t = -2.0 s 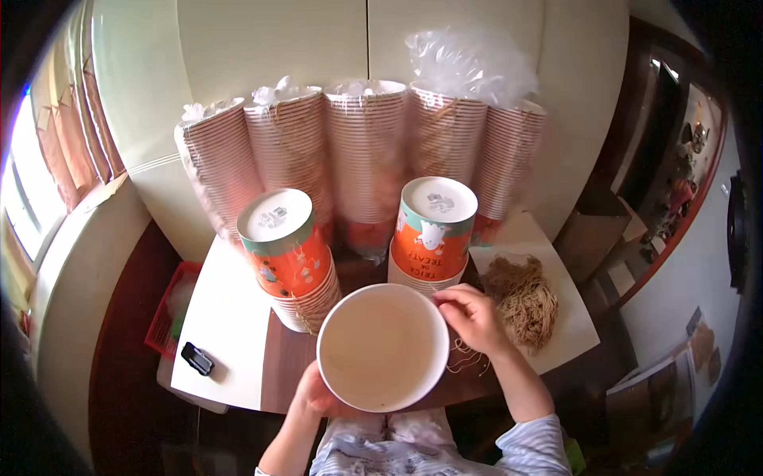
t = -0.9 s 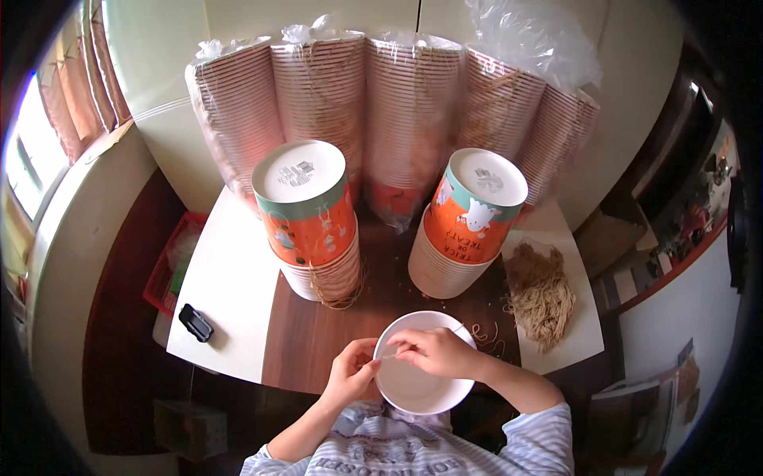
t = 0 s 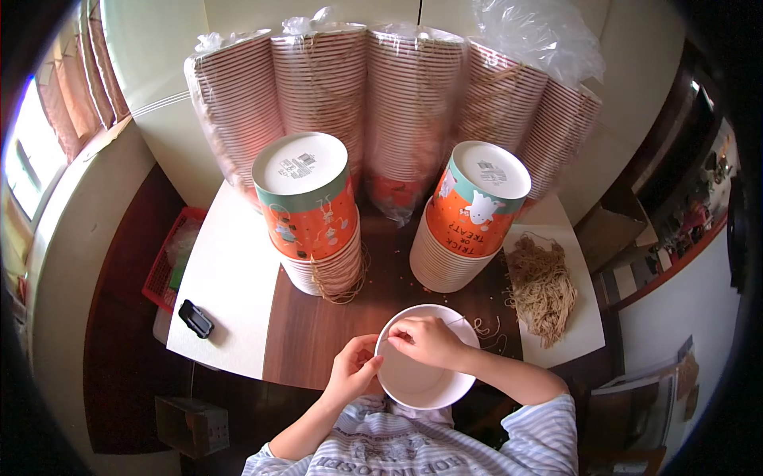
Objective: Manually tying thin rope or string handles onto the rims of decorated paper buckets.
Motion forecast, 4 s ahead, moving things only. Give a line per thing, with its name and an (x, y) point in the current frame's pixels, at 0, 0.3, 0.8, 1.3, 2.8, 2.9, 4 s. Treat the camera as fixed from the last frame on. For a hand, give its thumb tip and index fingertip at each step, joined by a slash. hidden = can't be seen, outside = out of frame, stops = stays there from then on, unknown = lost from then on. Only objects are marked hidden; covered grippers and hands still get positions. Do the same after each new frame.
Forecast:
orange paper bucket with white inside: (427, 361) (426, 360) (425, 361) (416, 350) stops
piece of tan twine: (459, 320) (459, 320) (459, 319) (377, 338) (434, 314) (434, 314) (368, 327)
left hand: (381, 356)/(379, 338) (378, 354)/(379, 338) (371, 351)/(373, 342) (325, 349)/(329, 349) (361, 335)/(359, 330) (360, 334)/(358, 329) (353, 342)/(352, 333)
right hand: (392, 340)/(393, 334) (392, 342)/(393, 339) (387, 343)/(385, 338) (406, 346)/(404, 335) (371, 360)/(373, 353) (371, 355)/(374, 346) (373, 333)/(375, 329)

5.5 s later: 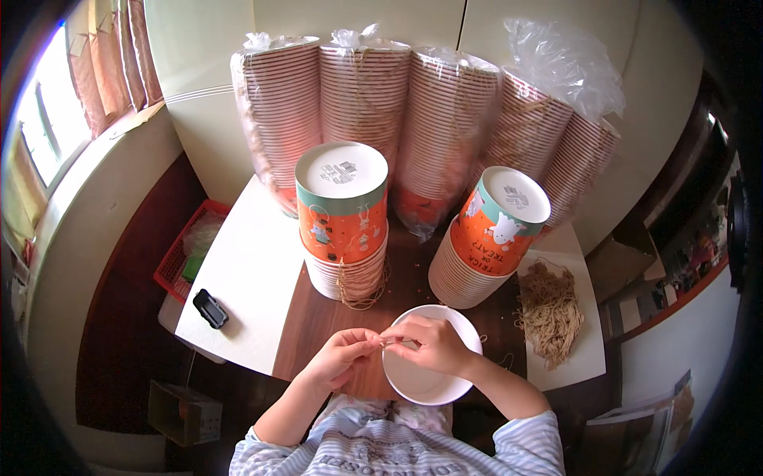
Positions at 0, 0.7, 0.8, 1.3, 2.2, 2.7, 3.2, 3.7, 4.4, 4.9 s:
orange paper bucket with white inside: (430, 356) (430, 356) (430, 356) (430, 356) (430, 356) (430, 356) (436, 322) (430, 309) (423, 312) (415, 310)
piece of tan twine: (391, 340) (391, 338) (392, 338) (389, 343) (395, 339) (392, 343) (389, 350) (390, 364) (386, 361) (379, 395)
left hand: (373, 339)/(378, 341) (384, 346)/(384, 340) (384, 343)/(381, 338) (373, 341)/(373, 338) (385, 339)/(385, 336) (379, 340)/(379, 338) (369, 354)/(368, 352) (375, 365)/(378, 365) (382, 372)/(383, 375) (383, 346)/(384, 347)
right hand: (392, 347)/(387, 336) (396, 339)/(398, 335) (396, 339)/(398, 335) (398, 340)/(399, 339) (397, 341)/(399, 341) (395, 349)/(399, 344) (410, 373)/(421, 365) (390, 395)/(396, 395) (386, 405)/(393, 405) (380, 432)/(383, 426)

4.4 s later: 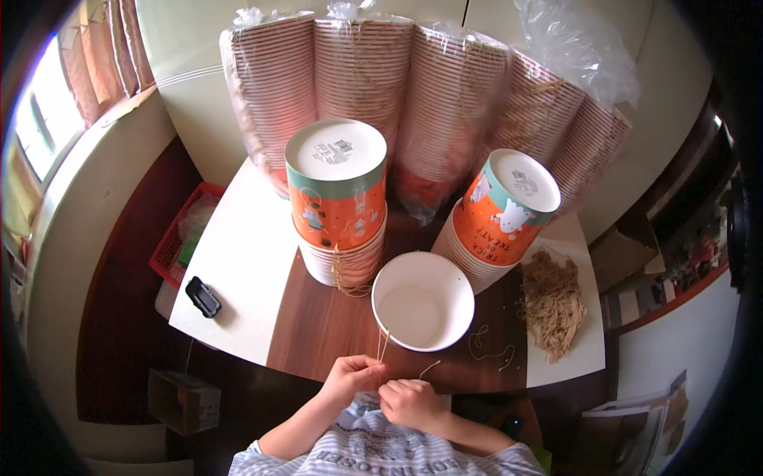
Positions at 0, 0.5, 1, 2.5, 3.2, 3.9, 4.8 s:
orange paper bucket with white inside: (422, 302) (414, 300) (418, 298) (440, 343) stops
piece of tan twine: (383, 352) (375, 387) (373, 379) (438, 357) (441, 334) (439, 308) (435, 304)
left hand: (379, 364)/(380, 367) (380, 337)/(381, 339) (384, 331)/(384, 331) (413, 350)/(424, 347) (395, 341)/(394, 333) (392, 315)/(392, 310) (389, 309)/(396, 301)
right hand: (383, 398)/(390, 398) (376, 424)/(380, 419) (372, 417)/(376, 412) (508, 294)/(501, 317) (405, 341)/(404, 328) (405, 313)/(404, 309) (408, 308)/(409, 307)

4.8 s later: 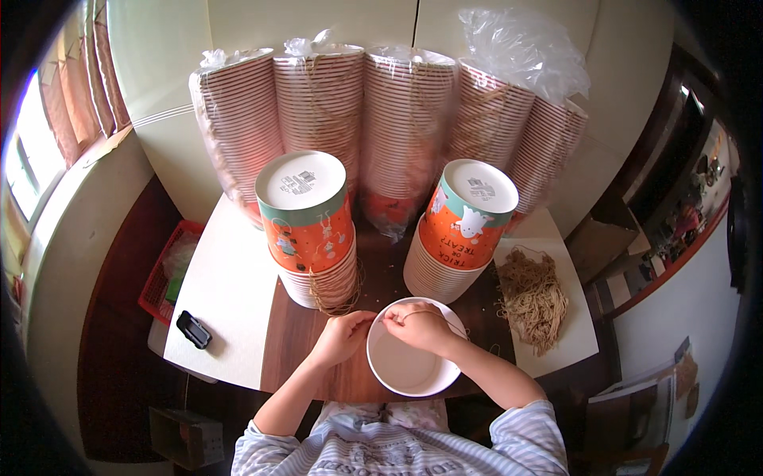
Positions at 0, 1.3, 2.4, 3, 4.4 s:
piece of tan twine: (412, 314) (410, 312) (417, 321) (405, 323) (379, 345)
left hand: (369, 323)/(375, 315) (365, 335)/(367, 328) (378, 336)/(382, 325) (382, 331)/(383, 330) (359, 347)/(359, 337)
right hand: (386, 320)/(388, 319) (382, 325)/(384, 319) (401, 331)/(385, 312) (393, 335)/(388, 331) (383, 339)/(386, 325)

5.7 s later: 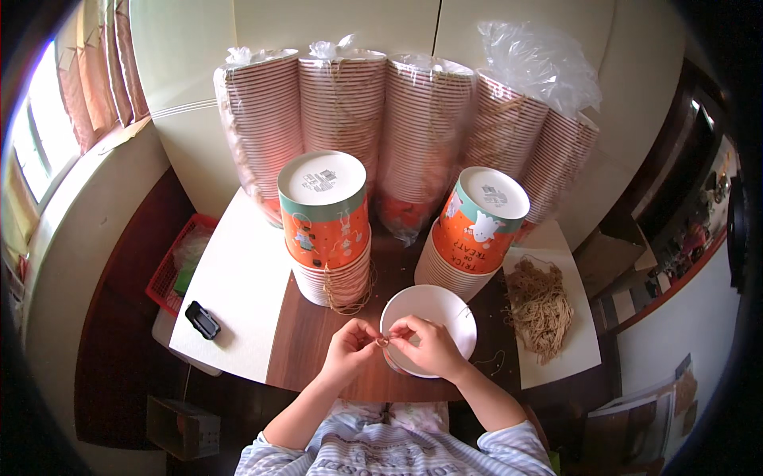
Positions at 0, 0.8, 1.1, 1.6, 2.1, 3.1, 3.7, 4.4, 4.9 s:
orange paper bucket with white inside: (427, 331) (427, 331) (427, 331) (427, 331) (427, 331) (412, 325) (412, 328) (408, 329) (397, 311)
piece of tan twine: (385, 344) (388, 348) (388, 346) (385, 347) (388, 346) (394, 343) (391, 339) (411, 369) (435, 338)
left hand: (380, 341)/(375, 335) (380, 339)/(367, 330) (376, 338)/(365, 331) (372, 337)/(364, 331) (382, 345)/(380, 341) (382, 347)/(381, 336) (381, 348)/(383, 340) (362, 345)/(359, 342) (377, 363)/(376, 357)
right hand: (394, 340)/(395, 330) (393, 341)/(395, 337) (397, 338)/(399, 336) (396, 341)/(398, 338) (395, 341)/(397, 338) (399, 343)/(402, 340) (389, 341)/(393, 333) (393, 380)/(398, 363) (393, 383)/(399, 370)

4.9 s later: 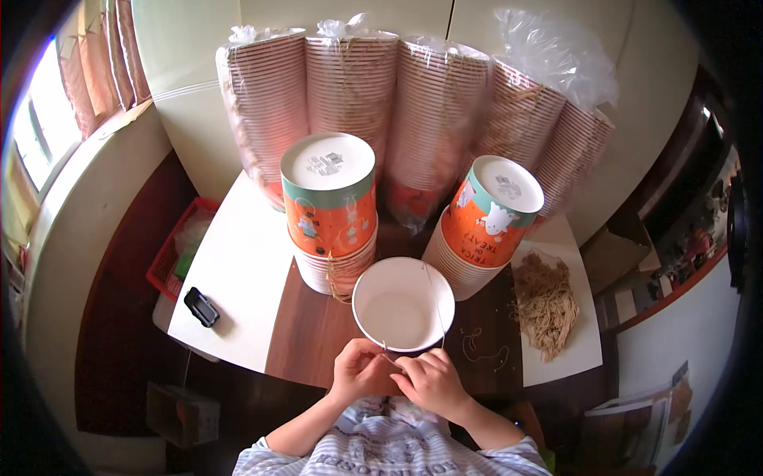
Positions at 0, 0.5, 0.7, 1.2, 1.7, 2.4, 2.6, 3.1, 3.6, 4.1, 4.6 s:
orange paper bucket with white inside: (403, 305) (402, 308) (402, 307) (405, 304) (409, 302) (346, 291) (321, 134) (331, 173) (333, 190) stops
piece of tan twine: (440, 332) (432, 331) (433, 331) (428, 330) (392, 360) (378, 215) hidden hidden hidden hidden hidden
left hand: (380, 355)/(379, 350) (380, 359)/(384, 356) (377, 356)/(381, 355) (382, 345)/(386, 347) (376, 338)/(376, 341) (273, 236)/(283, 241) (262, 156)/(275, 161) (283, 181)/(291, 197) (286, 199)/(294, 213) (288, 204)/(292, 215) (285, 209)/(289, 222)
right hand: (395, 377)/(402, 364) (391, 377)/(390, 374) (393, 378)/(394, 380) (393, 380)/(393, 382) (404, 367)/(406, 362) (417, 215)/(405, 215) (398, 137)/(387, 131) (381, 189)/(370, 183) (380, 205)/(373, 202) (379, 209)/(375, 202) (380, 219)/(380, 210)

